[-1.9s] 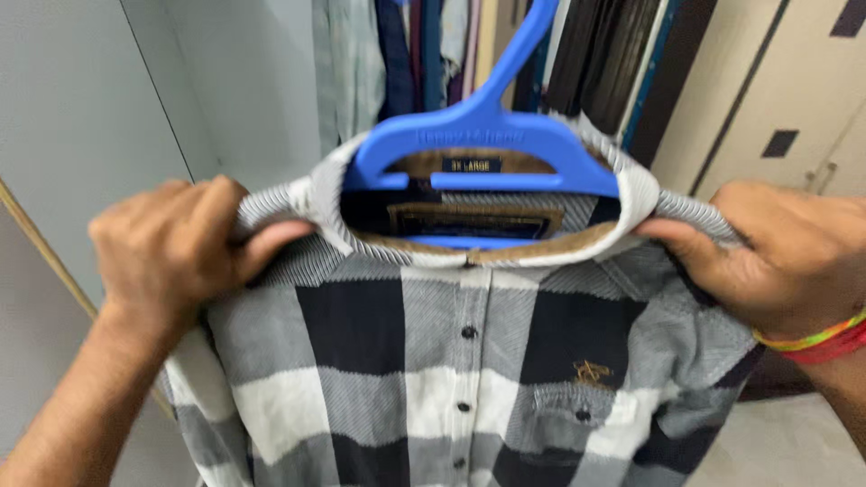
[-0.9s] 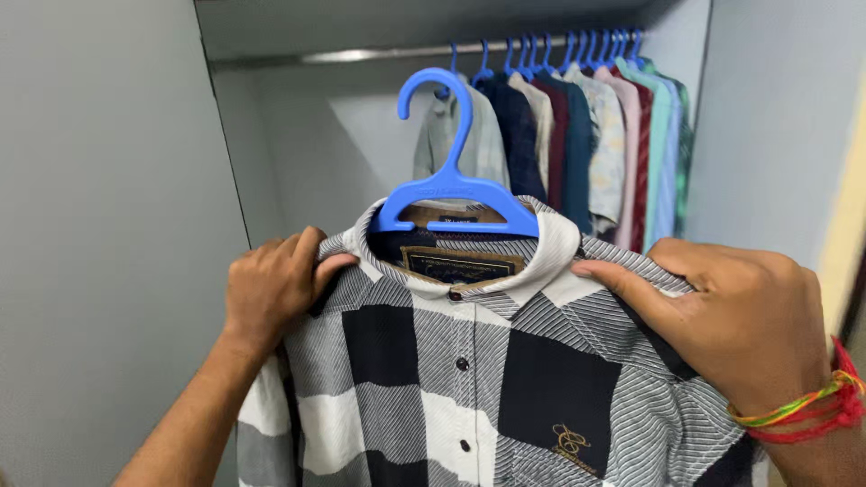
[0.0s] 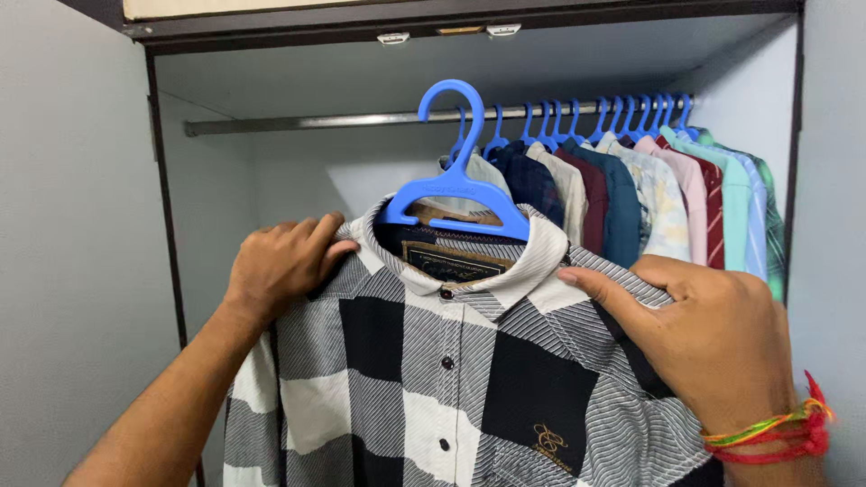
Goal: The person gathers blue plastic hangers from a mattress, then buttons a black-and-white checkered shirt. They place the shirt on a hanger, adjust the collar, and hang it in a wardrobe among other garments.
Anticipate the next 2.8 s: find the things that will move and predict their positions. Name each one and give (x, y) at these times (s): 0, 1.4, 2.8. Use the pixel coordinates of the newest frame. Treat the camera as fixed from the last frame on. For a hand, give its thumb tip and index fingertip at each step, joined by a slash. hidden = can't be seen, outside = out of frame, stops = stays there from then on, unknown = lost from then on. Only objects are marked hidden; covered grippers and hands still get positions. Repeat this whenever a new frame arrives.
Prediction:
black-and-white checkered shirt: (447, 379) (376, 320) (403, 325)
blue plastic hanger: (455, 181) (375, 166) (389, 183)
left hand: (352, 248)/(331, 225) (340, 204)/(336, 202) (369, 227)/(370, 235)
right hand: (576, 288)/(653, 318) (399, 223)/(449, 242) (412, 217)/(456, 226)

